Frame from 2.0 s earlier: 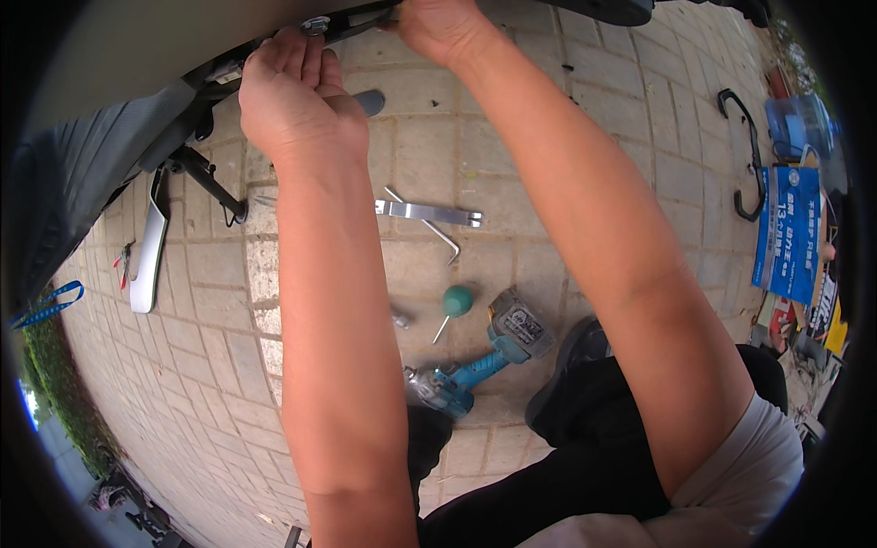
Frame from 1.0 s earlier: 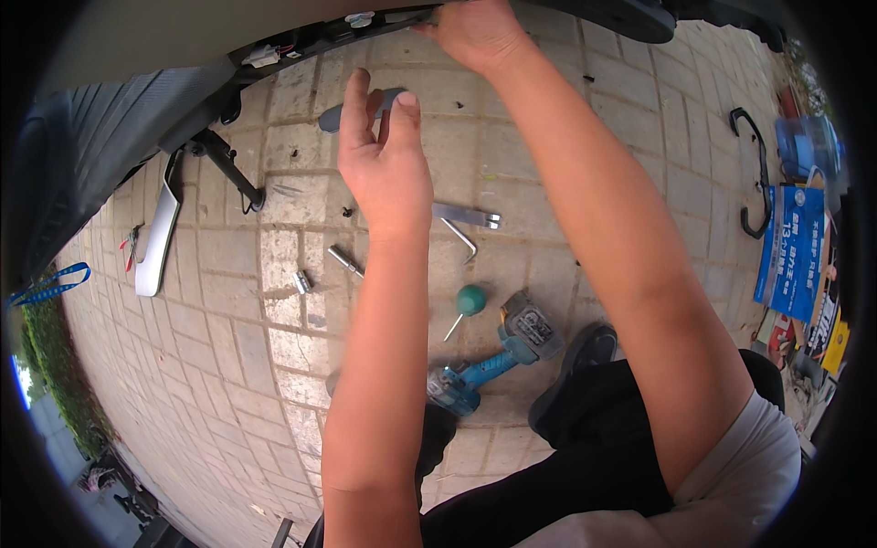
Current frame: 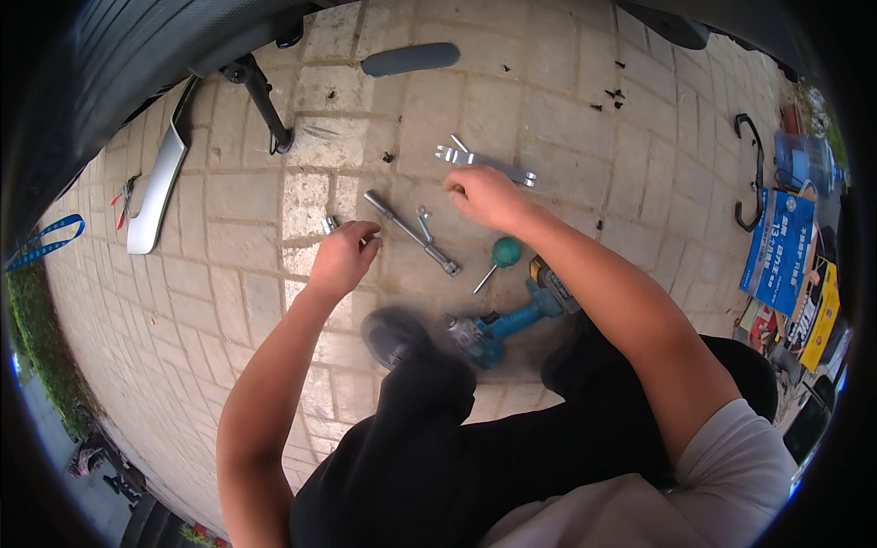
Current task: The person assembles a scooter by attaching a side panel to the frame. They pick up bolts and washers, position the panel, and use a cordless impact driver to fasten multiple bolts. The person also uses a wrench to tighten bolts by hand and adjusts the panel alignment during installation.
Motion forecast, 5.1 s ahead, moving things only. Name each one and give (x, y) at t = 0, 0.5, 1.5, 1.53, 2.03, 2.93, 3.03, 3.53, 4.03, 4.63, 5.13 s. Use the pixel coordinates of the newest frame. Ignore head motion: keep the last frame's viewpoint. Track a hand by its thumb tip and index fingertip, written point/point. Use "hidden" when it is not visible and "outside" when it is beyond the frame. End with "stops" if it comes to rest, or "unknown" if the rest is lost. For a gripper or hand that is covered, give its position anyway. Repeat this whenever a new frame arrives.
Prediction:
long steel socket extension: (411, 233) (399, 245) (429, 217) stops
long silver bolt: (425, 229) (423, 231) outside outside outside outside outside (442, 2) hidden hidden hidden
left hand: (376, 241)/(373, 228) (392, 241)/(391, 233) outside outside (413, 3)/(429, 11) outside outside outside/(439, 4) outside/(432, 8) outside/(448, 2) (442, 16)/(432, 23)
right hand: (452, 193)/(451, 187) (421, 246)/(434, 243) outside/(435, 7) outside/(435, 6) outside (451, 3)/(441, 3) (447, 6)/(437, 6) (452, 3)/(436, 14) outside/(421, 16) (698, 323)/(684, 318) (669, 401)/(679, 359)

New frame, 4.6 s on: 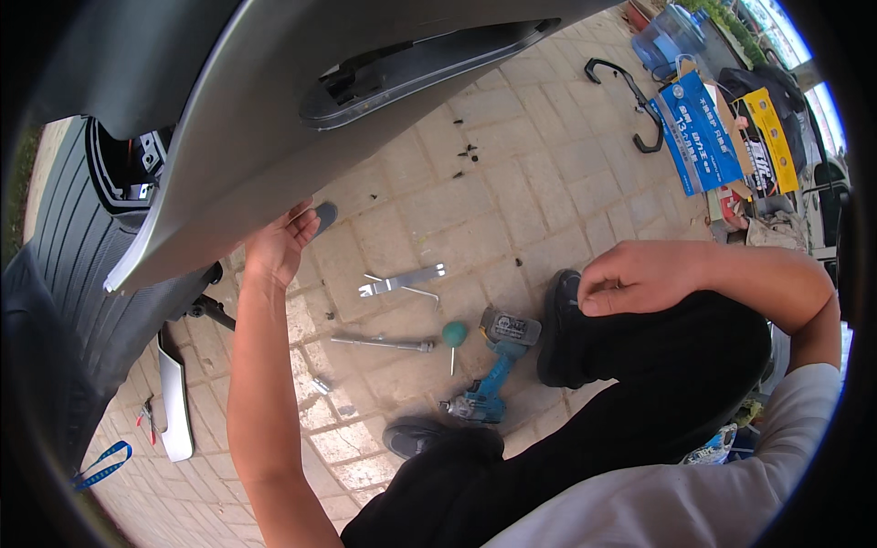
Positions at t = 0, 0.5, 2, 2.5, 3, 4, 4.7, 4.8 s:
left hand: (293, 192)/(297, 191) (302, 197)/(300, 205) (825, 298)/(801, 338) unknown
right hand: (591, 309)/(590, 306) (598, 381)/(591, 345) outside outside outside (328, 37)/(324, 41) (336, 37)/(334, 40) (337, 36)/(334, 40)

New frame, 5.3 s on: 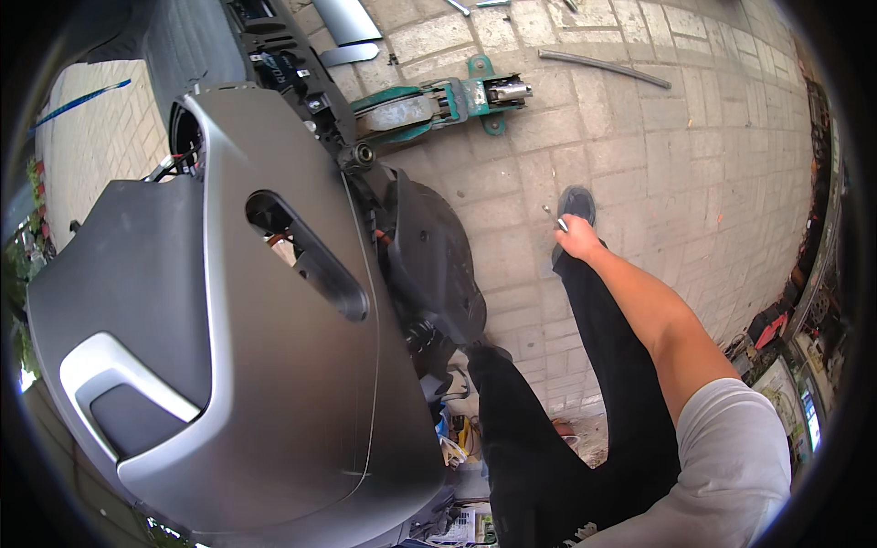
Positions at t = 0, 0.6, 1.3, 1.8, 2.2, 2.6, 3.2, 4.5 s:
teal cordless impact driver: (233, 274) (233, 274) (233, 274) (233, 274) (250, 265) (239, 256) (236, 244) (257, 235)
deep chrome socket: (563, 225) (380, 400) (229, 504) (209, 346) (235, 252) (233, 200) (236, 218) (238, 211)
small silver wrench: (552, 214) (385, 374) (231, 490) (219, 325) (249, 234) (247, 198) (254, 214) (258, 208)
right hand: (557, 229)/(563, 226) (671, 496)/(669, 496) (236, 482)/(238, 471) (219, 321)/(226, 324) (251, 232)/(252, 237) (254, 180)/(248, 183) (253, 198)/(254, 198) (257, 192)/(258, 191)

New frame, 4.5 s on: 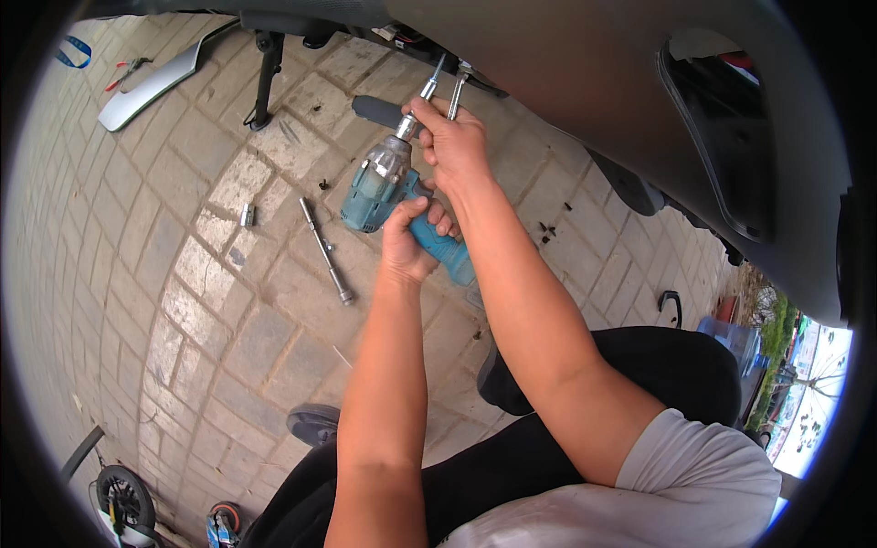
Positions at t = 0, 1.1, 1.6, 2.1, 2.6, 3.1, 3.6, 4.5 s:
teal cordless impact driver: (419, 227) (425, 217) (431, 222) (425, 223) (425, 228) (426, 227) (427, 226) (447, 222)
small silver wrench: (456, 95) (452, 92) (464, 113) hidden hidden hidden hidden hidden
left hand: (421, 198)/(431, 204) (427, 185)/(436, 184) (432, 186)/(436, 174) (429, 184)/(433, 174) (429, 184)/(434, 176) (427, 184)/(434, 175) (429, 183)/(435, 176) (447, 181)/(451, 169)
right hand: (418, 100)/(411, 110) (419, 98)/(412, 98) (470, 124)/(465, 129) (521, 178)/(527, 173) (551, 81)/(548, 70) (552, 78)/(550, 64) (553, 79)/(552, 62) (550, 77)/(545, 64)

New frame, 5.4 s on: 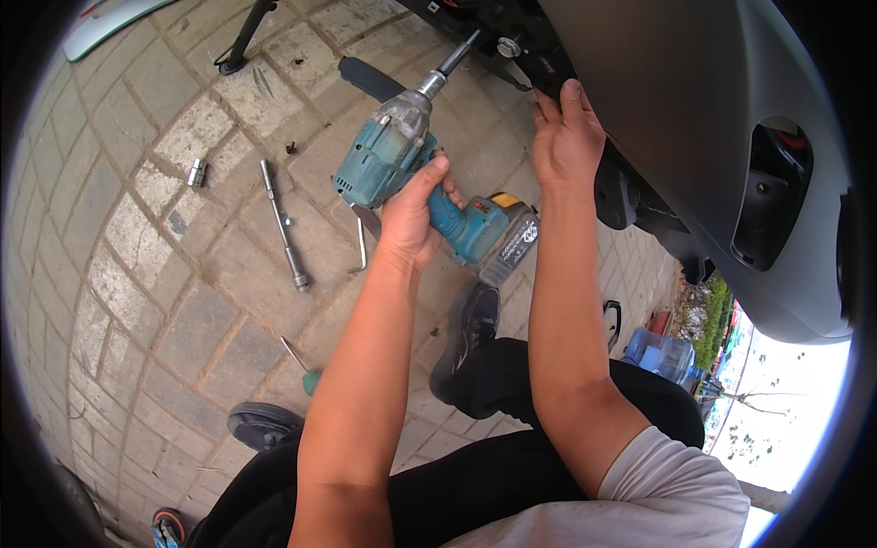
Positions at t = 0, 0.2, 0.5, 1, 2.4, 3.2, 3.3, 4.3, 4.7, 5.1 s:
teal cordless impact driver: (438, 207) (443, 204) (436, 205) (233, 301) (206, 322) stops
deep chrome socket: (445, 70) (448, 67) (447, 68) (222, 158) (203, 216) stops
left hand: (445, 159)/(447, 149) (451, 158)/(449, 146) (450, 161)/(448, 147) (216, 254)/(232, 245) (236, 248)/(222, 243) (433, 113)/(416, 112) (438, 109)/(422, 108) unknown
right hand: (574, 82)/(567, 72) (572, 82)/(564, 72) (576, 87)/(562, 78) (325, 207)/(324, 195) (289, 220)/(295, 206) (538, 82)/(532, 78) (537, 77)/(530, 72) (533, 45)/(517, 41) (543, 47)/(529, 43) (544, 47)/(521, 38)

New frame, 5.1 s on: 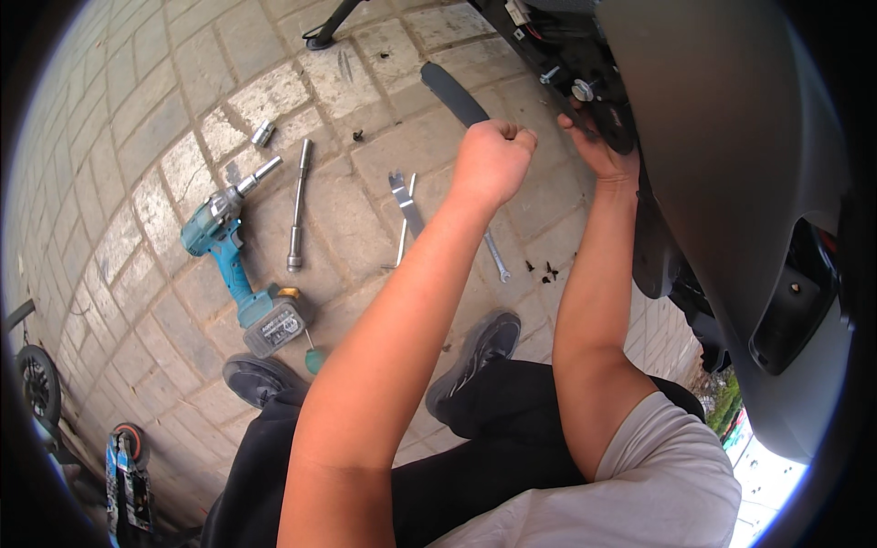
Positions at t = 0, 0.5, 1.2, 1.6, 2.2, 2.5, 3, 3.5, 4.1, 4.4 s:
left hand: (529, 133)/(522, 140) (543, 122)/(532, 128) (540, 89)/(531, 86) (542, 88)/(537, 88) (519, 123)/(528, 129) (523, 130)/(535, 137) (512, 131)/(525, 139) (480, 136)/(494, 144) (535, 82)/(540, 96) (541, 77)/(544, 91)
right hand: (621, 98)/(601, 84) (638, 106)/(616, 87) (598, 97)/(600, 77) (596, 101)/(610, 84) (594, 110)/(603, 99) (590, 108)/(592, 103) (578, 141)/(573, 128) (597, 139)/(594, 121) (574, 108)/(593, 87) (576, 101)/(589, 84)

